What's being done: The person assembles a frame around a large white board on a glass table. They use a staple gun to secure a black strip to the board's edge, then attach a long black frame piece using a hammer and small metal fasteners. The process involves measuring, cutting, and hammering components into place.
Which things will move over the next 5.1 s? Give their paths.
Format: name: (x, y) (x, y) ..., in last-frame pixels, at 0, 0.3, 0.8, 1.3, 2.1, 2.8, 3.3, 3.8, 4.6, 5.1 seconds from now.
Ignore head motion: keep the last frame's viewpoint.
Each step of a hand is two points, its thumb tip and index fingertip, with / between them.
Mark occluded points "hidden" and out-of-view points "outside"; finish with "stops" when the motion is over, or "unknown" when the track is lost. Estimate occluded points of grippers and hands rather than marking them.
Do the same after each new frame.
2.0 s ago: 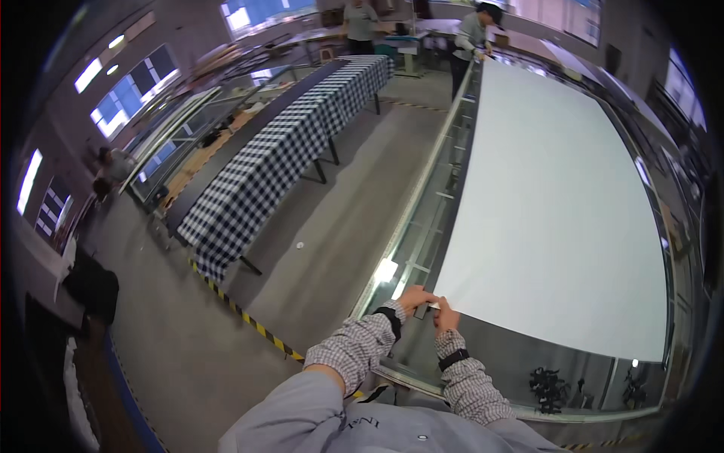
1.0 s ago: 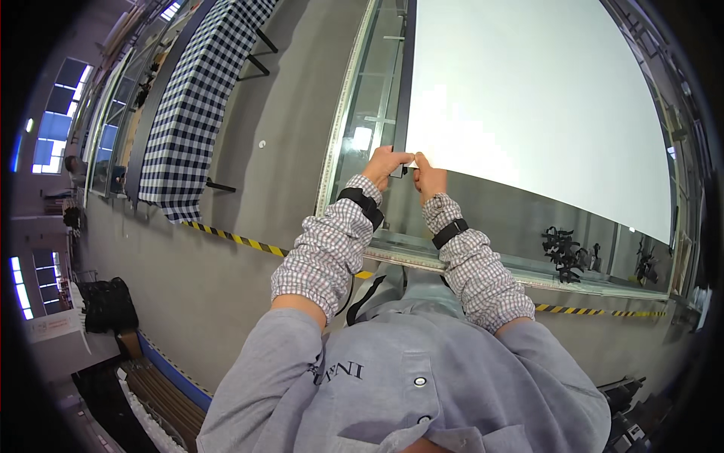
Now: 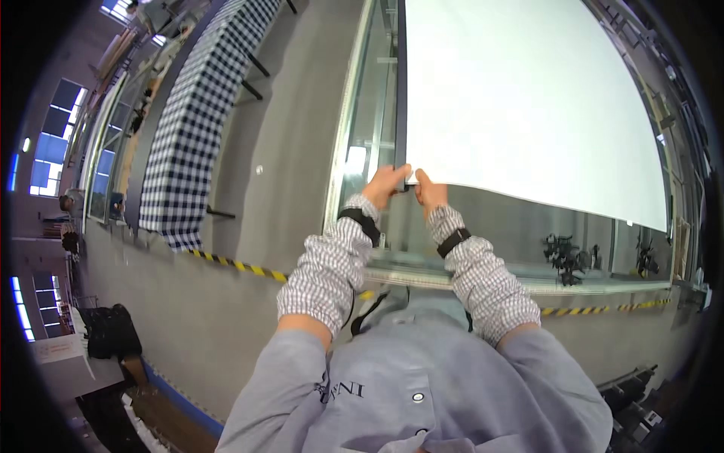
large white sheet: (526, 102) (547, 55) (526, 75) (526, 115) (516, 132) (482, 143) (477, 138) (471, 136) (508, 100) (545, 95)
long black frame rail: (402, 68) (402, 21) (392, 40) (398, 75) (404, 94) (411, 93) (410, 90) (411, 90) (409, 60) (409, 40)
left hand: (410, 164)/(406, 173) (403, 140)/(400, 154) (407, 160)/(403, 160) (408, 162)/(404, 167) (412, 169)/(402, 174) (414, 173)/(408, 178) (416, 174)/(406, 177) (415, 178)/(412, 184) (413, 179)/(401, 181) (395, 169)/(386, 171)
right hand: (419, 169)/(418, 176) (415, 156)/(416, 159) (414, 161)/(414, 166) (412, 173)/(411, 183) (406, 197)/(408, 196) (407, 200)/(413, 197) (408, 198)/(412, 200) (408, 204)/(413, 204) (421, 204)/(424, 204) (554, 275)/(551, 277)

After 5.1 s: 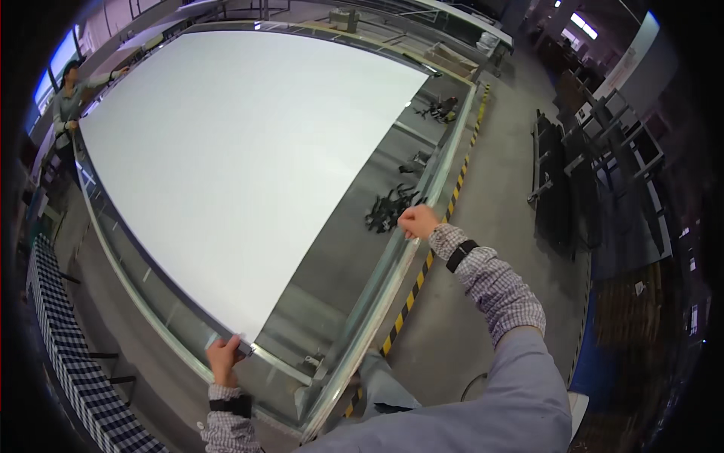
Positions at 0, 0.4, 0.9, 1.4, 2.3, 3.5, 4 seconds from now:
large white sheet: (238, 153) (249, 131) (245, 149) (274, 148) (244, 126) (205, 237) (201, 232)
long black frame rail: (134, 249) (122, 225) (114, 265) (126, 212) (109, 237) (149, 270) (169, 284)
yellow-tipped mallet: hidden hidden (418, 65) (420, 65) (431, 158) (281, 381) (277, 384)
left hand: (235, 337)/(235, 345) (227, 337)/(225, 338) (199, 366)/(210, 371) (243, 349)/(251, 361) (221, 351)/(218, 353) (228, 317)/(227, 327) (242, 323)/(245, 334)
right hand: (398, 225)/(400, 227) (488, 210)/(489, 207) (437, 109)/(438, 108) (428, 75)/(431, 74) (422, 156)/(403, 154) (286, 363)/(277, 356) (288, 371)/(281, 361)

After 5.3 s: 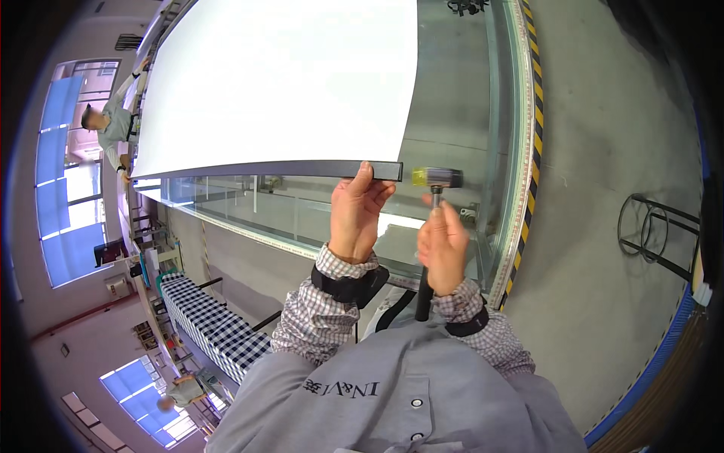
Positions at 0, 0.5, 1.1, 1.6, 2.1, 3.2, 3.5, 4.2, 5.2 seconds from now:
large white sheet: (283, 85) (274, 90) (285, 108) (281, 18) (289, 11) (276, 8) (242, 70) (217, 317) outside
long black frame rail: (266, 168) (262, 171) (257, 172) (225, 164) (208, 158) (163, 187) (120, 239) (179, 429) outside
yellow-tipped mallet: (433, 226) (449, 229) (452, 223) (452, 223) (452, 223) (452, 223) (452, 223) (452, 223) hidden
left hand: (366, 164)/(379, 171) (365, 167)/(378, 176) (360, 163)/(368, 173) (345, 175)/(353, 179) (348, 207)/(349, 207) (318, 283)/(318, 304) (223, 303)/(234, 311) (235, 448)/(235, 443) outside
right hand: (440, 209)/(429, 197) (436, 211)/(426, 201) (436, 203)/(431, 179) (385, 183)/(380, 177) outside unknown

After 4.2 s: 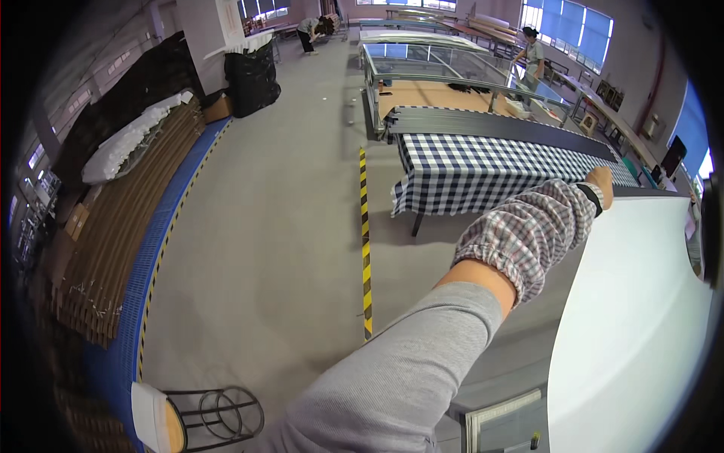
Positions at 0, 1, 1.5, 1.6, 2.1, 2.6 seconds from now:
large white sheet: (628, 317) (502, 109) (442, 59) (435, 55) (402, 44) (388, 34)
long black frame rail: (650, 193) (480, 37) (434, 25) (427, 24) (399, 21) (399, 26)
left hand: (603, 176)/(603, 180) (458, 41)/(460, 44) (414, 34)/(415, 33) (407, 31)/(408, 30) (383, 28)/(384, 27) (370, 32)/(370, 32)
right hand: (624, 323)/(626, 327) (562, 138)/(571, 146) unknown

